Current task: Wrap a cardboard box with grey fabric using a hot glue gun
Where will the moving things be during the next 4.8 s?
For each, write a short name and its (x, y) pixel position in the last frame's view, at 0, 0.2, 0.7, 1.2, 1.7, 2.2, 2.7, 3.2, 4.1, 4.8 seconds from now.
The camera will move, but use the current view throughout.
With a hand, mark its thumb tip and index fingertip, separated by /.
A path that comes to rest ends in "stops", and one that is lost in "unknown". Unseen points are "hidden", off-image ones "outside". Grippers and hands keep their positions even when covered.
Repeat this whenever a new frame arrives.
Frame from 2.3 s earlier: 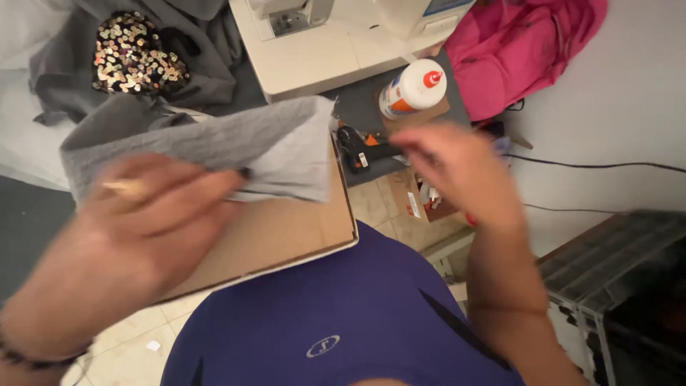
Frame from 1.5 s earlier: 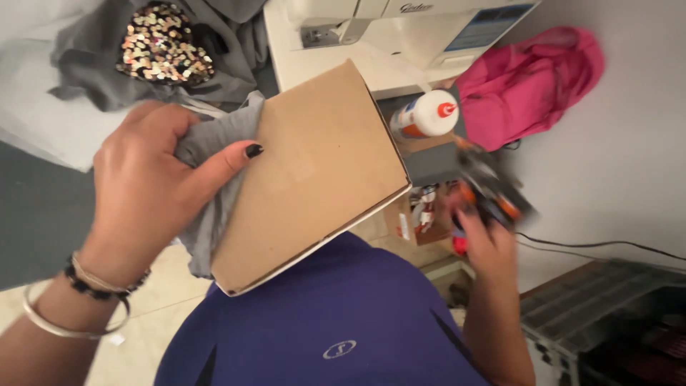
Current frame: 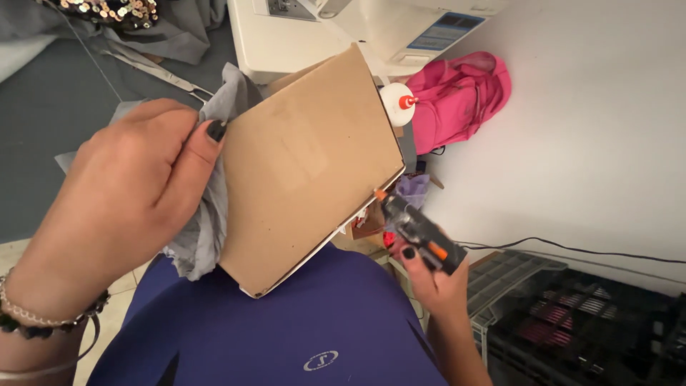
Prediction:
brown cardboard box: (300, 172) (301, 173) (300, 168) (311, 165) (314, 165) (305, 167) (301, 180) (305, 184) (315, 199) (303, 184)
grey fabric piece: (206, 182) (206, 186) (210, 182) (211, 197) (208, 216) (178, 186) (152, 165) (175, 173) (188, 170) (176, 146)
black and orange hot glue gun: (422, 233) (440, 218) (432, 224) (413, 251) (381, 285) (357, 308) (343, 265) (331, 226) (348, 206) (430, 129)
left hand: (207, 137)/(163, 178) (207, 137)/(165, 176) (204, 133)/(165, 170) (216, 130)/(182, 167) (220, 124)/(195, 161) (177, 102)/(161, 150) (119, 91)/(101, 137) (144, 90)/(163, 98) (167, 104)/(200, 107) (136, 105)/(128, 137)
right hand: (407, 247)/(397, 246) (421, 230)/(410, 235) (415, 235)/(406, 240) (389, 262)/(393, 258) (362, 299)/(373, 284) (342, 319)/(360, 294) (328, 279)/(352, 254) (319, 252)/(351, 229) (331, 228)/(352, 207) (412, 153)/(423, 150)

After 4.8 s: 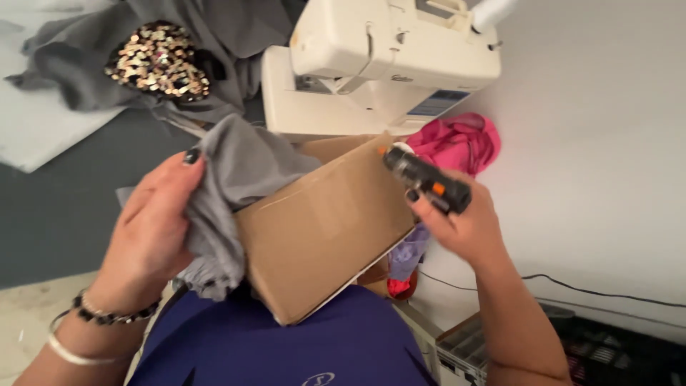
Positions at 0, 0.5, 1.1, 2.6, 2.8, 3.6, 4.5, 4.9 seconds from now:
brown cardboard box: (322, 225) (318, 224) (313, 220) (277, 201) (284, 204) (324, 222) stops
grey fabric piece: (225, 193) (228, 186) (224, 180) (189, 157) (184, 157) (148, 156) (204, 108) (220, 112)
black and orange hot glue gun: (427, 180) (439, 174) (444, 195) (448, 239) (409, 202) (400, 197) stops
left hand: (199, 162)/(191, 186) (189, 160)/(207, 176) (178, 158)/(195, 179) (184, 186)/(166, 141) unknown
right hand: (413, 200)/(421, 198) (426, 187)/(434, 191) (433, 207)/(444, 209) (439, 256)/(440, 241) (405, 219)/(415, 200) (244, 58)/outside outside outside

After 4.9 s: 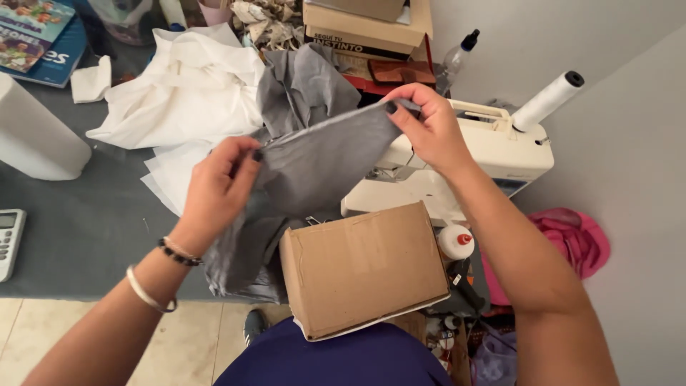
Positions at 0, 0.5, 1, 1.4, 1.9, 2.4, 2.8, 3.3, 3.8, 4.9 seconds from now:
grey fabric piece: (300, 182) (298, 189) (276, 220) (273, 213) (317, 207) (334, 217) (354, 230) (365, 241) (367, 249) (358, 252)
left hand: (251, 164)/(259, 152) (253, 163)/(262, 167) (303, 165)/(305, 158) (290, 160)/(289, 157) (300, 184)/(295, 185) (297, 240)/(289, 229) (306, 274)/(314, 265) (298, 313)/(316, 290) (293, 310)/(304, 310) (276, 327)/(301, 310)
right hand: (390, 103)/(386, 95) (403, 102)/(411, 107) (330, 172)/(320, 135) (328, 180)/(326, 165) (401, 173)/(395, 171) (432, 188)/(423, 187) (451, 226)/(443, 221) (460, 257)/(449, 257) (454, 279)/(452, 281) (452, 299)/(453, 303)

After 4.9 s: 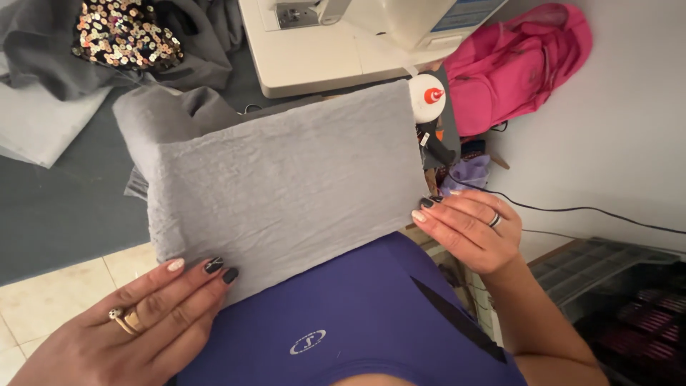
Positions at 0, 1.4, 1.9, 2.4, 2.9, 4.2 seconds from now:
brown cardboard box: (295, 191) (305, 169) (305, 161) (307, 141) (304, 140) (296, 142)
grey fabric piece: (279, 188) (278, 171) (280, 156) (283, 141) (279, 141) (290, 140)
left hand: (181, 346)/(217, 298) (178, 280)/(200, 257) (178, 258)/(197, 240) (184, 237)/(206, 224) (336, 238)/(353, 212) (380, 221)/(389, 219)
right hand: (419, 210)/(420, 216) (413, 221)/(415, 228) (412, 225)/(413, 232) (410, 212)/(413, 212) (409, 212)/(410, 210) (425, 208)/(424, 208)

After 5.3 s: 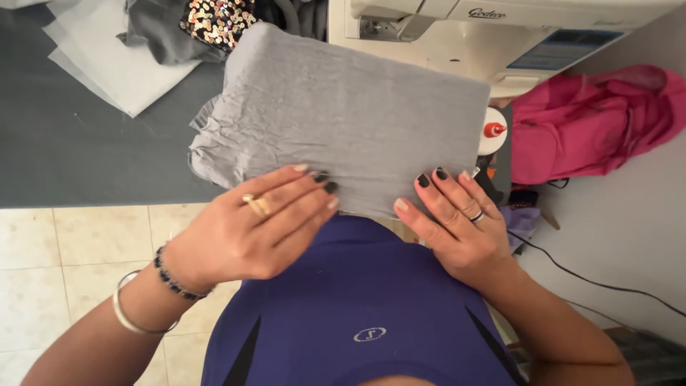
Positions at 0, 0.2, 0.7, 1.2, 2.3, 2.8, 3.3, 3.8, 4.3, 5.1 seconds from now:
brown cardboard box: (364, 131) (357, 128) (340, 126) (323, 124) (316, 119) (356, 133) (376, 133) (408, 133) (421, 171) (407, 161)
grey fabric piece: (343, 127) (336, 124) (320, 120) (291, 112) (283, 108) (340, 125) (370, 129) (404, 130) (416, 165) (399, 155)
left hand: (325, 214)/(332, 205) (308, 212)/(314, 207) (263, 202)/(272, 197) (214, 191)/(204, 182) (196, 175)/(210, 163) (274, 202)/(285, 199) (451, 238)/(460, 214) (454, 225)/(465, 210) (476, 251)/(469, 242) (464, 240)/(488, 117)
right hand: (412, 210)/(400, 206) (398, 215)/(389, 207) (410, 227)/(413, 218) (290, 210)/(283, 163) (309, 195)/(270, 177) (423, 222)/(407, 191) (443, 229)/(455, 213) (479, 224)/(477, 223) (523, 220)/(488, 222) (500, 116)/(487, 141)

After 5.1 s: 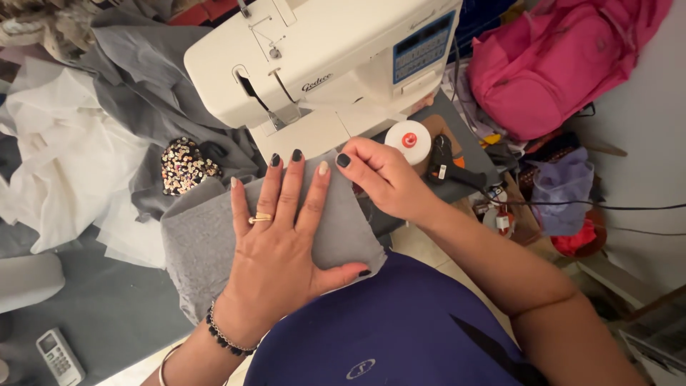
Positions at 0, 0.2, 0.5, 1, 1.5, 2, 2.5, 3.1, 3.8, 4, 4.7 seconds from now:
brown cardboard box: (279, 236) (274, 231) (277, 224) (277, 226) (279, 225) (270, 221) (266, 226) (221, 263) (224, 273) (209, 280) (179, 236)
grey fabric piece: (268, 236) (267, 231) (270, 224) (270, 225) (271, 224) (264, 220) (261, 226) (208, 265) (197, 266) (187, 275) (114, 303)
left hand: (370, 270)/(323, 170) (369, 267)/(324, 164) (369, 260)/(326, 159) (365, 261)/(323, 154) (363, 262)/(324, 151) (361, 257)/(315, 144) (360, 258)/(321, 146) (127, 242)/(139, 207) (204, 352)/(199, 317) (174, 363)/(169, 329) outside/(167, 383)
right hand: (342, 158)/(353, 177) (339, 156)/(350, 174) (344, 174)/(354, 187) (345, 158)/(363, 181) (346, 163)/(355, 180) (353, 189)/(361, 204) (352, 201)/(364, 215) (282, 281)/(267, 268) (284, 343)/(241, 250) (263, 250)/(251, 207) (249, 313)/(242, 310)

